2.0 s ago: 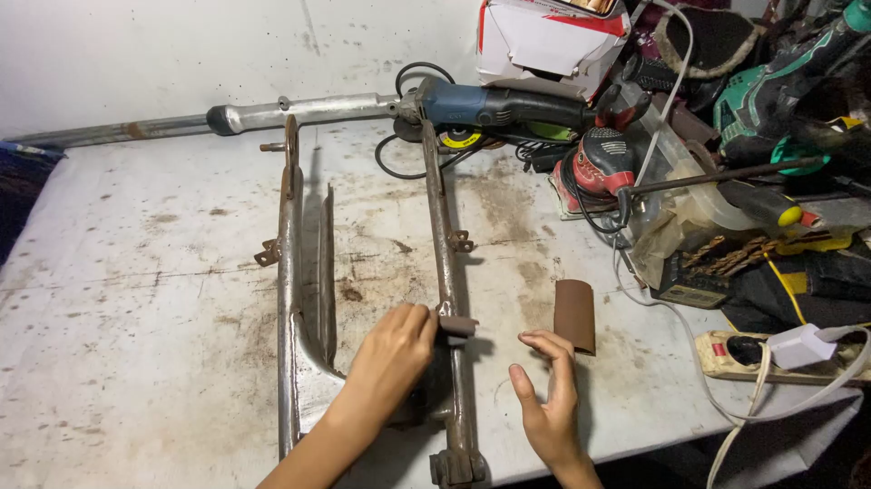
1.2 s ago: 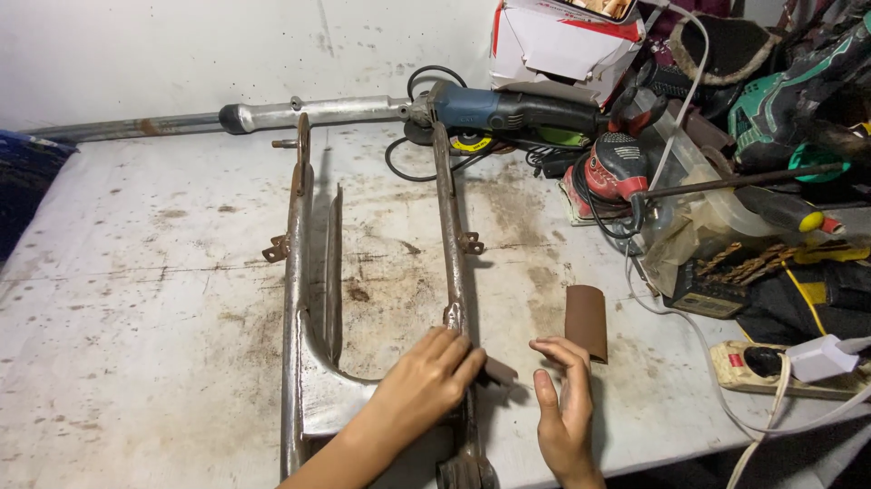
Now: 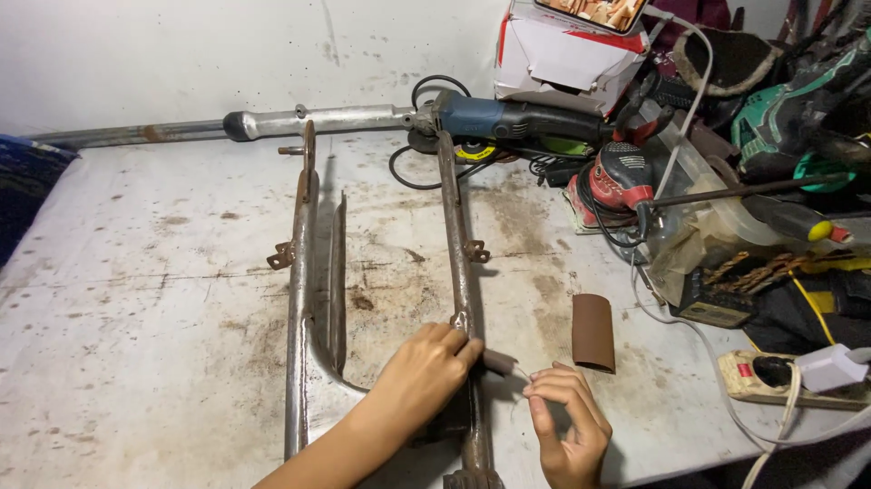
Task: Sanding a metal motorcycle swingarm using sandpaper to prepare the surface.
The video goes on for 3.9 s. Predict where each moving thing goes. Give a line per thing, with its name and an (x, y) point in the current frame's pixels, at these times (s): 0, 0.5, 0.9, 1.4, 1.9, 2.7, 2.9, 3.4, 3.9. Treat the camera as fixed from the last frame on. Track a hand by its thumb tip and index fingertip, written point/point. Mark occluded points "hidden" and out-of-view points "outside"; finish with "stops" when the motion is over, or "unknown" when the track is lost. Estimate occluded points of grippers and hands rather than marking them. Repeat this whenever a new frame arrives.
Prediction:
rolled piece of brown sandpaper: (493, 361) (495, 368) (504, 383) (499, 393) (490, 360) (475, 341) (503, 403) (478, 353) (482, 355)
left hand: (460, 364)/(470, 352) (455, 366)/(484, 342) (470, 380)/(492, 359) (468, 389)/(484, 372) (444, 354)/(478, 338) (426, 336)/(459, 320) (485, 390)/(495, 376) (439, 345)/(464, 332) (444, 346)/(465, 334)

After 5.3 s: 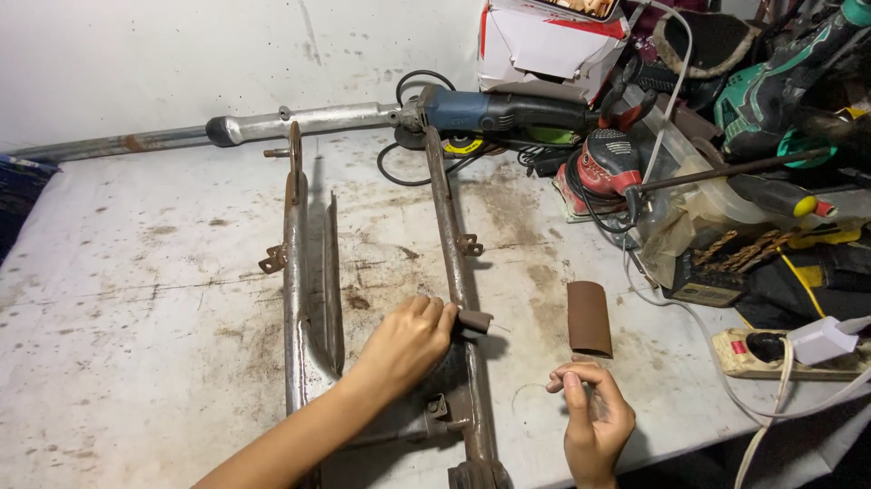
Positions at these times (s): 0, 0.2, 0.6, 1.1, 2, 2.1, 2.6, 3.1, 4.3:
rolled piece of brown sandpaper: (468, 322) (500, 376) (494, 366) (465, 320) (498, 366) (492, 359) (467, 322) (482, 336) (486, 347)
left hand: (417, 324)/(451, 300) (464, 370)/(476, 350) (468, 363)/(476, 345) (427, 322)/(442, 303) (463, 359)/(485, 342) (457, 362)/(477, 337) (417, 324)/(448, 302) (445, 340)/(466, 317) (449, 347)/(469, 328)
right hand: (574, 374)/(558, 380) (573, 374)/(558, 379) (568, 373)/(555, 378) (567, 372)/(554, 382) (563, 372)/(550, 382) (563, 372)/(552, 381) (561, 371)/(549, 379) stops

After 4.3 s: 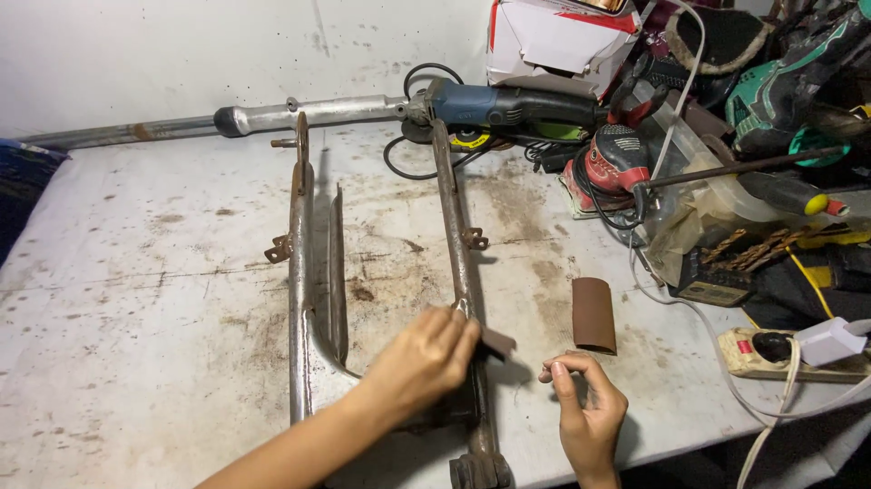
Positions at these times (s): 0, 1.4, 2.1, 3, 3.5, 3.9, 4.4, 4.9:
rolled piece of brown sandpaper: (491, 342) (477, 321) (494, 351) (497, 339) (502, 374) (503, 366) (484, 329) (481, 336)
left hand: (453, 341)/(474, 323) (434, 324)/(461, 301) (460, 353)/(477, 328) (457, 338)/(483, 318) (481, 364)/(483, 357) (473, 362)/(490, 342) (446, 329)/(464, 308) (441, 334)/(466, 313)

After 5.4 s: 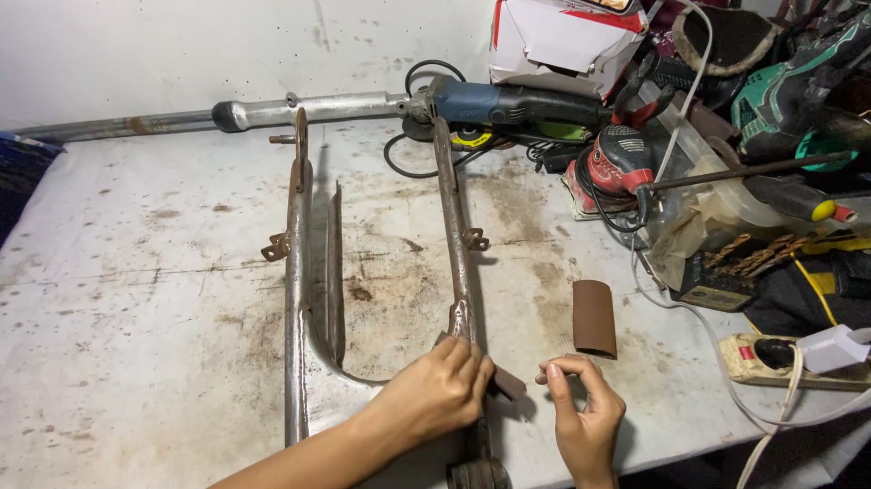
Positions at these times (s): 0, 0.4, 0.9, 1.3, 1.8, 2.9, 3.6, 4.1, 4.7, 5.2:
rolled piece of brown sandpaper: (501, 380) (505, 384) (474, 328) (462, 315) (497, 367) (489, 372) (499, 379) (466, 328) (477, 342) (498, 359)
left hand: (475, 371)/(486, 356) (469, 378)/(493, 360) (433, 329)/(459, 309) (423, 316)/(447, 296) (463, 366)/(487, 343) (478, 358)/(448, 359) (458, 365)/(467, 359) (427, 322)/(450, 315) (440, 338)/(463, 324) (470, 355)/(484, 341)
right hand: (555, 368)/(545, 374) (552, 366)/(542, 372) (548, 367)/(540, 373) (547, 368)/(537, 371) (545, 368)/(536, 373) (538, 369)/(530, 376) stops

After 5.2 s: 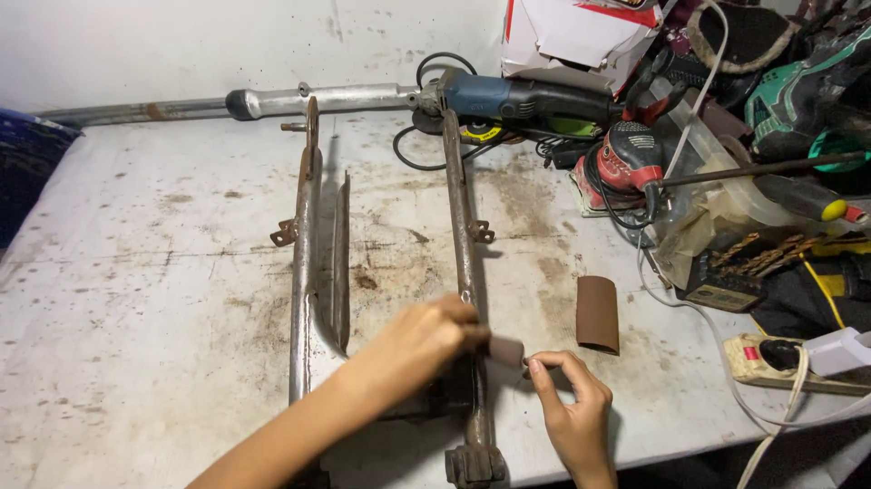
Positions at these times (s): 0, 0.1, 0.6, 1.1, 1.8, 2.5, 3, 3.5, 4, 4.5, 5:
rolled piece of brown sandpaper: (501, 350) (501, 363) (482, 312) (513, 375) (510, 375) (485, 340) (450, 333) (450, 349) (484, 323) (487, 315) (453, 348)
left hand: (473, 345)/(488, 332) (473, 359)/(479, 349) (420, 303)/(465, 294) (486, 370)/(485, 368) (483, 369)/(485, 368) (452, 338)/(454, 336) (428, 316)/(418, 280) (382, 292)/(375, 275) (389, 302)/(381, 288) (372, 304)/(383, 286) (383, 306)/(380, 299)
right hand: (536, 364)/(532, 370) (536, 363)/(532, 369) (542, 361)/(548, 346) (542, 362)/(544, 350) (544, 364)/(547, 350) (506, 364)/(497, 329) (465, 350)/(462, 316) (478, 361)/(458, 330) (512, 346)/(494, 310) (517, 340)/(501, 303) (497, 364)/(459, 332)

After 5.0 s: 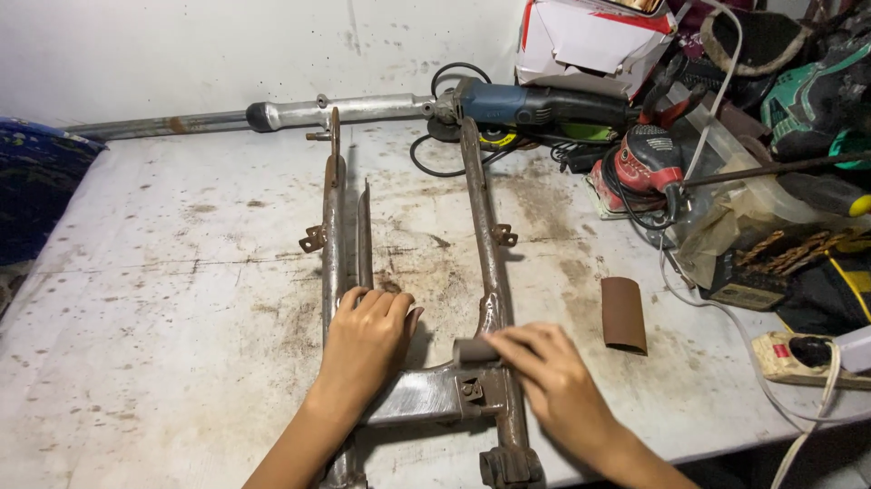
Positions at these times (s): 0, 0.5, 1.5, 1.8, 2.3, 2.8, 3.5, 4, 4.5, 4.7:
rolled piece of brown sandpaper: (480, 350) (482, 345) (474, 349) (480, 340) (477, 358) (492, 325) (469, 360) (489, 328) (491, 337) (485, 354)
left hand: (409, 309)/(405, 303) (418, 312)/(403, 313) (397, 330)/(405, 305) (413, 317)/(407, 306) stops
right hand: (525, 366)/(488, 334) (525, 360)/(494, 325) (523, 363)/(482, 333) (527, 353)/(488, 326) (516, 372)/(489, 341) (526, 346)/(504, 308) (497, 373)/(477, 346) (515, 340)/(496, 312) (522, 355)/(500, 320) (521, 370)/(497, 337)

